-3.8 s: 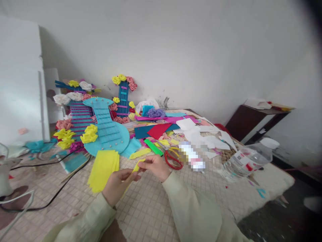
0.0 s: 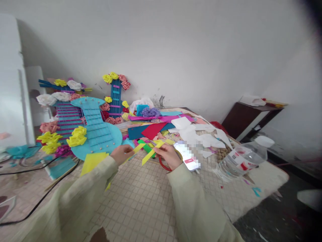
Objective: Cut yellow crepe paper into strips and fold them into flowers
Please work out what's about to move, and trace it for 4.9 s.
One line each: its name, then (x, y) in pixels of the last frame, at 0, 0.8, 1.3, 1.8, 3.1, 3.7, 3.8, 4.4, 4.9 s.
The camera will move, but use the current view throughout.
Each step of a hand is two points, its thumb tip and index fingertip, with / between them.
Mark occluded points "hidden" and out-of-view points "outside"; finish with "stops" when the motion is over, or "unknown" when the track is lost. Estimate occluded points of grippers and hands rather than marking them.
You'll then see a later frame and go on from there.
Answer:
narrow folded yellow paper strip: (151, 154) (134, 174) (134, 177) (133, 177) (136, 168) (133, 167) (133, 167) (133, 169) (134, 174)
narrow folded yellow paper strip: (136, 149) (129, 169) (131, 175) (132, 177) (136, 168) (133, 167) (133, 168) (133, 169) (134, 174)
left hand: (137, 150)/(135, 151) (130, 170)/(131, 163) (132, 171)/(132, 170) (133, 174)/(135, 173) (136, 175)/(138, 165) (131, 173)/(133, 167) (130, 173)/(132, 168) (128, 173)/(132, 168) (129, 175)/(133, 175)
right hand: (153, 149)/(153, 150) (135, 168)/(136, 169) (134, 170)/(135, 172) (133, 170)/(135, 173) (137, 162)/(139, 164) (140, 164)/(137, 159) (139, 165)/(136, 157) (139, 166)/(137, 164) (141, 170)/(138, 171)

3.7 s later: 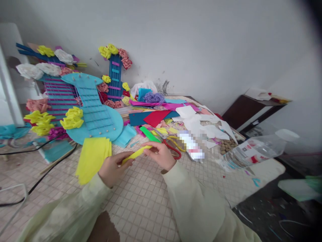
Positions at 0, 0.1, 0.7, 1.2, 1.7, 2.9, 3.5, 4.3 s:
narrow folded yellow paper strip: (136, 154) (136, 154) (136, 157) (137, 162) (137, 165) (134, 155) (131, 157) (131, 157)
narrow folded yellow paper strip: (136, 155) (136, 155) (136, 157) (137, 162) (137, 165) (134, 155) (131, 157) (131, 157)
green utility knife: (149, 135) (149, 135) (149, 135) (149, 135) (149, 135) (149, 134) (137, 147) (137, 149)
left hand: (134, 160)/(135, 154) (133, 160)/(135, 155) (131, 160)/(135, 155) (131, 162)/(136, 162) (130, 164)/(134, 164) (131, 154)/(132, 150) (132, 153)/(131, 153) (131, 158)/(135, 158)
right hand: (144, 151)/(140, 146) (143, 152)/(140, 144) (143, 154)/(140, 151) (144, 157)/(140, 158) (144, 160)/(139, 160) (152, 138)/(151, 135) (142, 154)/(140, 147) (143, 143)/(141, 141)

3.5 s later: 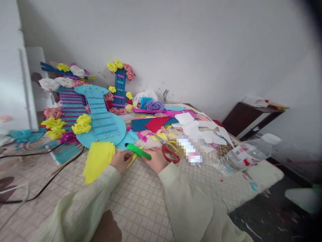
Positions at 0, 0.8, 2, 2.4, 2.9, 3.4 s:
left hand: (134, 156)/(133, 157) (133, 162)/(137, 161) (132, 163)/(135, 163) (130, 167)/(133, 168) (98, 171)/(102, 162) (99, 170)/(102, 168)
right hand: (143, 158)/(141, 151) (144, 147)/(142, 145) (140, 147)/(138, 145) (140, 147)/(139, 146) (148, 138)/(145, 138) (150, 144)/(147, 143)

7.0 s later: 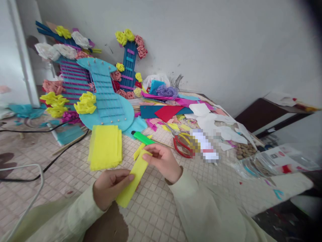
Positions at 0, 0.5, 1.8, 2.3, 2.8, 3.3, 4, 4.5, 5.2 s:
wide yellow crepe paper piece: (134, 177) (134, 176) (136, 176) (131, 188) (131, 186) (130, 185) (132, 185) (131, 183) (129, 180)
left hand: (137, 179)/(141, 183) (138, 181)/(141, 183) (139, 181)/(140, 186) (132, 174)/(130, 171) (132, 175)/(138, 175) (129, 174)/(134, 170) (130, 174)/(135, 170) (129, 172)/(133, 168) (127, 169)/(130, 164)
right hand: (142, 158)/(144, 151) (143, 156)/(144, 151) (145, 154)/(145, 149) (139, 163)/(139, 157) (138, 163)/(139, 156) (139, 161)/(144, 154) (137, 162)/(139, 168) (136, 166)/(137, 168) (132, 173)/(133, 175)

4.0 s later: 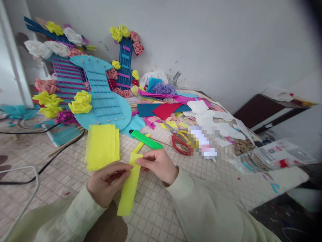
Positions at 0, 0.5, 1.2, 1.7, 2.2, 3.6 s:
wide yellow crepe paper piece: (129, 184) (128, 182) (127, 180) (134, 163) (135, 161) (132, 158)
left hand: (128, 173)/(132, 169) (127, 172)/(131, 168) (125, 168)/(127, 164) (134, 173)/(133, 175) unknown
right hand: (134, 161)/(137, 167) (133, 165)/(134, 167) (130, 173)/(131, 174) (136, 159)/(137, 162) (137, 157)/(138, 160) (131, 170)/(133, 170)

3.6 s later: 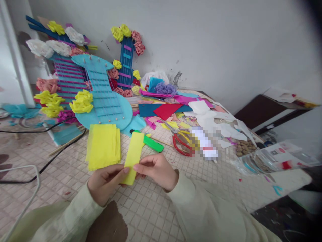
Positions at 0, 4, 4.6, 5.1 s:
wide yellow crepe paper piece: (133, 158) (129, 174) stops
left hand: (133, 169)/(134, 173) (137, 174)/(130, 181) (136, 174)/(130, 182) (135, 173)/(131, 179)

